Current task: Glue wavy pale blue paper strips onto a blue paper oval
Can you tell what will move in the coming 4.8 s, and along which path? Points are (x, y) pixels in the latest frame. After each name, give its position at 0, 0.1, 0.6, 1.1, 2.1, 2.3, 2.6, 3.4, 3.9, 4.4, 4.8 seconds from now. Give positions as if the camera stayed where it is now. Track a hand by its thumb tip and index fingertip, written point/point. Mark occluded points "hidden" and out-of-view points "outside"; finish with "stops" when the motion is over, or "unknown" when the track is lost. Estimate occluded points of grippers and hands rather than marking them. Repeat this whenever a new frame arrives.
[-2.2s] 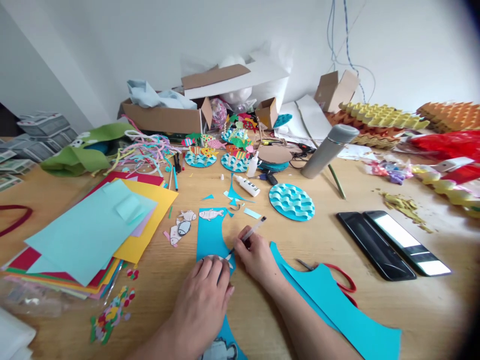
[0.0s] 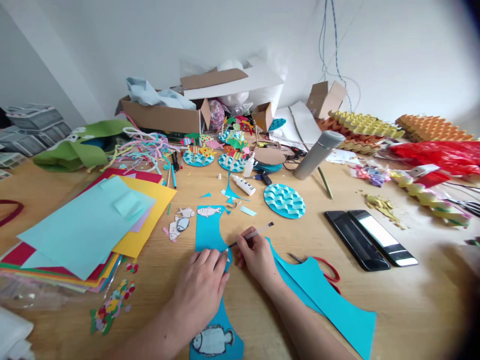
translucent pen with black tip and end: (250, 235) (250, 235) (251, 239) (253, 247) (252, 258) (252, 259) (252, 261) (252, 255) stops
right hand: (235, 233)/(240, 243) (235, 234)/(240, 244) (235, 236)/(239, 246) (236, 243)/(240, 252) (235, 249)/(240, 260) (234, 251)/(240, 261) (232, 252)/(238, 262) (233, 249)/(239, 260) stops

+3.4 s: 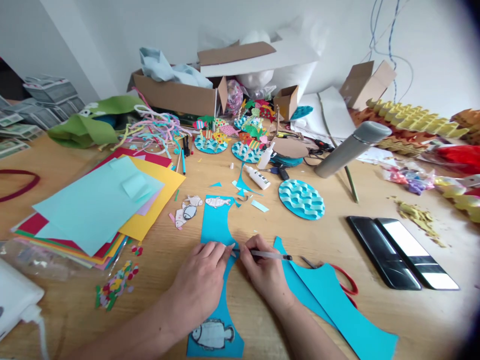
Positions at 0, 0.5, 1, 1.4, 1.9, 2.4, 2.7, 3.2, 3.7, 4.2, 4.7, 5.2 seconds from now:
translucent pen with black tip and end: (262, 254) (263, 253) (263, 252) (264, 253) (264, 254) (265, 256) (265, 256) (274, 258) (252, 261) (244, 266) (241, 271) (247, 269)
left hand: (220, 266)/(232, 248) (222, 267)/(232, 248) (224, 269)/(234, 249) (224, 270)/(234, 252) (223, 270)/(234, 255) (224, 268)/(234, 256) (224, 267)/(234, 256) (218, 266)/(236, 249) (206, 255)/(230, 226) (208, 255)/(229, 231) (208, 257)/(230, 236) (207, 258)/(230, 240)
right hand: (241, 245)/(247, 257) (243, 245)/(249, 258) (244, 246)/(249, 257) (244, 246)/(250, 258) (246, 248)/(251, 260) (246, 248)/(252, 261) (245, 249)/(252, 262) (252, 248)/(258, 262) (231, 258)/(232, 263) (226, 263)/(223, 266) (223, 267)/(219, 269) (228, 265)/(227, 270)

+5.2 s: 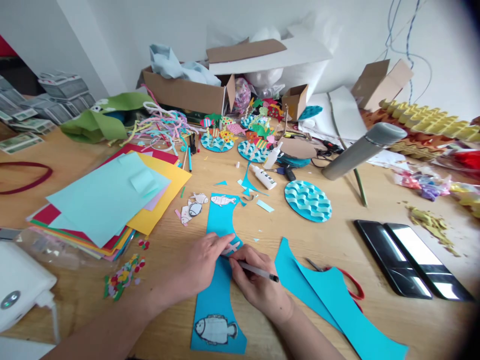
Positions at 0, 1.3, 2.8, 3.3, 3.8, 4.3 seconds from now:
translucent pen with black tip and end: (252, 268) (262, 254) (266, 258) (269, 257) (279, 257) (248, 217)
left hand: (212, 254)/(235, 238) (214, 255)/(236, 244) (225, 257)/(239, 253) (224, 258)/(239, 252) (230, 268)/(239, 254) (238, 272)/(235, 251)
right hand: (233, 263)/(232, 267) (245, 249)/(245, 258) (251, 251)/(253, 262) (253, 251)/(256, 263) (260, 247)/(261, 261) (226, 217)/(234, 225)

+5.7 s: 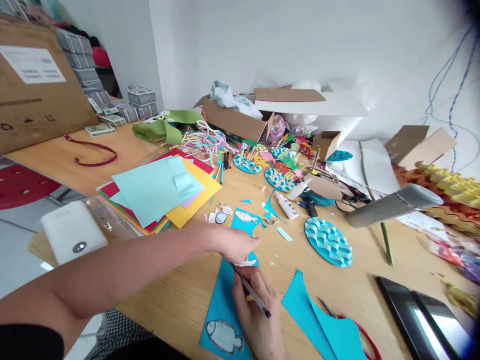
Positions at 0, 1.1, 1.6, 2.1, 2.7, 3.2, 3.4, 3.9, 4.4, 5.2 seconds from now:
translucent pen with black tip and end: (252, 292) (247, 290) (252, 296) (258, 297) (324, 293) (253, 236) (251, 236) (248, 241) (245, 243) (243, 243)
white paper fish template: (244, 262) (245, 262) (245, 263) (246, 263) (238, 255) (239, 257) (235, 257) (233, 259) hidden hidden
right hand: (239, 278)/(233, 274) (236, 276)/(229, 271) (240, 281)/(235, 281) (246, 285)/(243, 289) (301, 274)/(300, 275) (237, 234)/(239, 239) (233, 236)/(236, 244) (233, 240)/(234, 250) (230, 240)/(232, 251) (229, 242)/(232, 252)

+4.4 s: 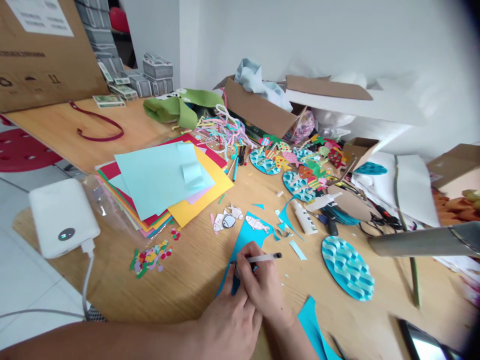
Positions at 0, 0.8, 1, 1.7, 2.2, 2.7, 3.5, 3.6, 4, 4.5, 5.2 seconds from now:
translucent pen with black tip and end: (256, 259) (254, 260) (257, 261) (307, 269) (290, 307) (286, 303) (286, 304) (286, 304) (287, 304) (281, 263) (255, 257)
left hand: (262, 320)/(265, 291) (261, 324)/(262, 297) (262, 323)/(263, 295) (263, 324)/(258, 289) (264, 334)/(257, 293) (262, 327)/(256, 294) (263, 332)/(255, 294) (263, 332)/(255, 294) (262, 329)/(256, 291) (264, 333)/(258, 290) (267, 337)/(265, 297)
right hand: (238, 253)/(239, 266) (237, 254)/(239, 267) (239, 254)/(240, 267) (283, 248)/(278, 255) (267, 290)/(265, 276) (266, 289)/(263, 279) (266, 288)/(263, 280) (266, 289)/(263, 280) (268, 289)/(264, 278) (256, 256)/(250, 262) (236, 253)/(235, 269)

